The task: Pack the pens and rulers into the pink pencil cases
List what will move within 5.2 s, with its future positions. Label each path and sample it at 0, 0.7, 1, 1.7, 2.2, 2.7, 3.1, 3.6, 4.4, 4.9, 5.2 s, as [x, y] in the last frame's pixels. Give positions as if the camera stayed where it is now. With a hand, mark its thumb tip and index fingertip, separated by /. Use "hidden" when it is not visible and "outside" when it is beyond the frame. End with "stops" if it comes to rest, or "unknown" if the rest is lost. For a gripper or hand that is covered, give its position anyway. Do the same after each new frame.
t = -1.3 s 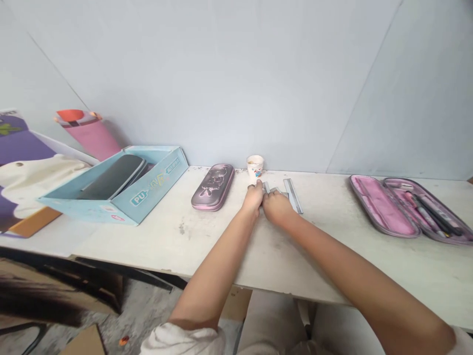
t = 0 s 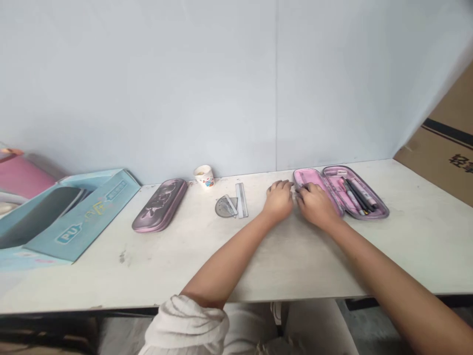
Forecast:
grey protractor: [225, 207] [220, 212] [217, 213] [318, 186] [315, 194] [312, 201] [312, 201] [312, 201] [312, 201] [312, 201] hidden
short straight ruler: [242, 200] [242, 200] [242, 200] [242, 200] [242, 200] [243, 208] [241, 196] [311, 180] [320, 197] [320, 197] hidden
small grey set square: [233, 204] [233, 204] [233, 204] [233, 204] [233, 204] [233, 204] [233, 204] [233, 204] [230, 210] [233, 206] [297, 176]
left hand: [289, 194]/[293, 185] [217, 217]/[214, 200] [212, 204]/[208, 199] [317, 195]/[321, 181] [289, 188]/[294, 187] [232, 187]/[241, 191] [239, 187]/[245, 191] [322, 188]/[321, 178] [227, 191]/[226, 187] [226, 194]/[226, 192] [276, 195]/[278, 187]
right hand: [298, 197]/[297, 193] [223, 216]/[228, 211] [216, 222]/[224, 219] [322, 184]/[318, 175] [300, 190]/[293, 186] [240, 194]/[238, 194] [250, 210]/[248, 205] [320, 191]/[314, 181] [246, 206]/[245, 201] [238, 211]/[237, 209] [298, 183]/[298, 175]

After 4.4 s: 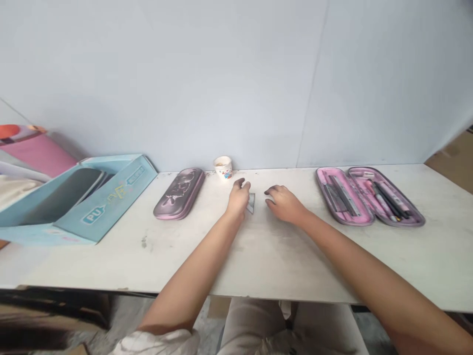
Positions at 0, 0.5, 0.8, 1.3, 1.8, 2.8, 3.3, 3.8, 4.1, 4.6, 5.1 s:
pink embossed pencil case: [369, 195] [369, 195] [369, 195] [356, 193] [326, 200] [287, 185] [310, 203] [305, 207] [303, 207] [336, 191] [388, 179]
small grey set square: [250, 202] [254, 199] [324, 173] [338, 198] hidden hidden hidden hidden hidden hidden hidden
left hand: [250, 183]/[247, 179] [248, 186]/[247, 184] [302, 191]/[303, 183] [320, 201]/[328, 195] [336, 228]/[338, 205] [289, 171]/[279, 170] [332, 203]/[317, 193] [325, 194]/[317, 197] [275, 189]/[282, 188] [347, 141]/[344, 140] [357, 152]/[354, 159]
right hand: [268, 200]/[266, 195] [260, 204]/[257, 202] [326, 180]/[325, 172] [398, 192]/[397, 190] [357, 185]/[349, 184] [309, 196]/[305, 205] [363, 191]/[366, 196] [328, 192]/[320, 191] [327, 188]/[321, 183] [323, 177]/[327, 150] [413, 174]/[409, 164]

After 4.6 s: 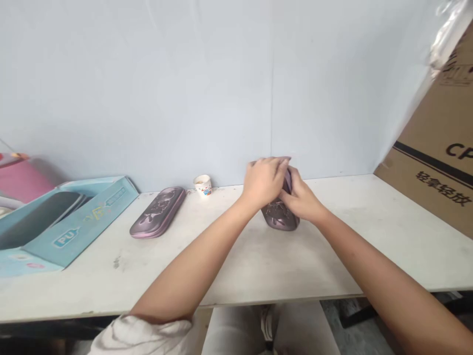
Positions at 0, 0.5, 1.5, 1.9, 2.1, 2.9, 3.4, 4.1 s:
pink embossed pencil case: [280, 200] [327, 189] [180, 233] [181, 229] stops
pink embossed pencil case: [158, 211] [158, 211] [158, 211] [160, 222] [151, 224] [225, 234] [263, 159] [272, 206]
left hand: [285, 162]/[289, 160] [305, 169]/[308, 174] [173, 213]/[176, 211] [158, 208]/[153, 222] [148, 207]/[156, 219] [233, 222]/[233, 219] [245, 149]/[256, 159] [271, 192]/[268, 197]
right hand: [275, 190]/[280, 168] [342, 184]/[344, 176] [200, 218]/[208, 217] [157, 232]/[165, 227] [151, 241]/[156, 235] [272, 206]/[272, 211] [301, 196]/[297, 201] [282, 208]/[282, 196]

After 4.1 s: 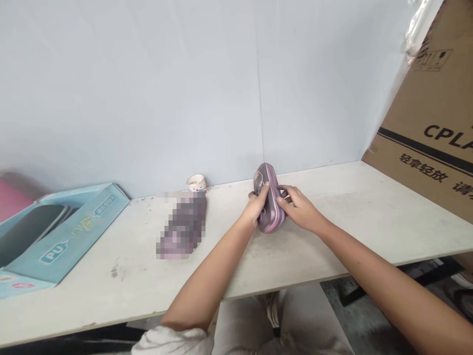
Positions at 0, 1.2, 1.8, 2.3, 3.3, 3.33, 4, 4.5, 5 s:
pink embossed pencil case: [268, 198] [308, 175] [244, 196] [268, 154] [265, 174] [265, 175] [333, 195] [306, 195] [263, 198]
thick pink highlighter: hidden hidden hidden hidden [228, 198] [228, 198] [228, 198] [228, 198] [222, 188]
bunch of black pens: hidden [308, 187] [229, 217] [240, 213] [240, 203] stops
stack of grey rulers: hidden hidden hidden [204, 214] [219, 217] stops
left hand: [266, 184]/[264, 189] [312, 161]/[304, 150] [234, 190]/[235, 185] [241, 187]/[243, 180] unknown
right hand: [279, 199]/[277, 187] [327, 181]/[321, 157] [238, 205]/[232, 187] [299, 152]/[292, 128] [280, 207]/[280, 216] [282, 209]/[283, 216] [359, 154]/[365, 166] [307, 183]/[311, 172] [248, 187]/[250, 183]

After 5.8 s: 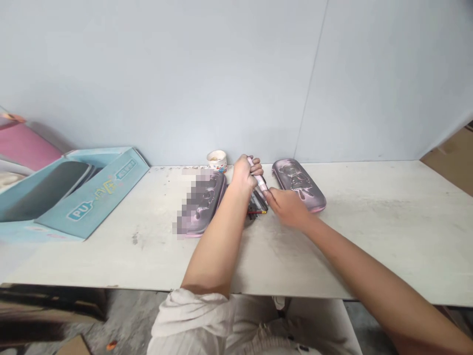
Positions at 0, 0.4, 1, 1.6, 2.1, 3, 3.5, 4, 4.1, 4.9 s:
thick pink highlighter: [258, 177] hidden hidden [228, 193] stops
slim pale pink pen: [253, 190] [253, 190] [267, 191] [287, 193] [289, 194] [291, 189] [283, 192] [287, 197] stops
bunch of black pens: [260, 201] [258, 184] [270, 194] stops
left hand: [248, 156]/[248, 156] [243, 168]/[247, 168] [260, 181]/[263, 179] [274, 199]/[272, 202] [275, 199]/[272, 197] [266, 197]/[264, 197] [270, 196]/[271, 196] [276, 200]/[276, 209] [277, 201]/[277, 211] [274, 202]/[275, 201]
right hand: [266, 195]/[272, 202] [259, 197]/[262, 198] [265, 180]/[270, 178] [298, 199]/[292, 190] [306, 192]/[303, 192] [308, 188]/[306, 189] [301, 193]/[295, 192] [310, 197]/[296, 197] [309, 198]/[295, 197] [301, 194]/[300, 199]

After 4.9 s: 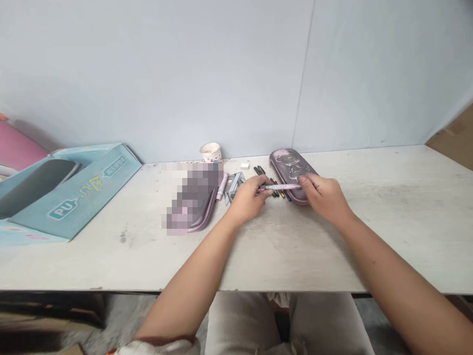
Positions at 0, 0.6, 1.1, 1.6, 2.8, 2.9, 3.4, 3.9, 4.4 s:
pink embossed pencil case: [193, 197] [193, 197] [193, 197] [196, 199] [295, 272] [345, 207] [386, 148] [439, 164] [435, 174]
pink embossed pencil case: [294, 175] [294, 175] [290, 170] [273, 179] hidden hidden [264, 171] stops
slim pale pink pen: [281, 186] [279, 186] [260, 185] [260, 185] hidden hidden hidden hidden hidden
bunch of black pens: [267, 179] [267, 179] [271, 184] [249, 177] stops
left hand: [270, 192]/[272, 191] [266, 190]/[267, 188] [254, 178]/[269, 163] [209, 176]/[195, 184] [303, 165]/[297, 171] [292, 122]/[287, 140] unknown
right hand: [299, 180]/[298, 187] [298, 182]/[299, 191] [289, 178]/[292, 177] [276, 184]/[279, 174] [382, 201]/[368, 206] outside/[435, 151] [363, 220]/[343, 209] [460, 176]/[427, 155] [453, 192]/[425, 172]

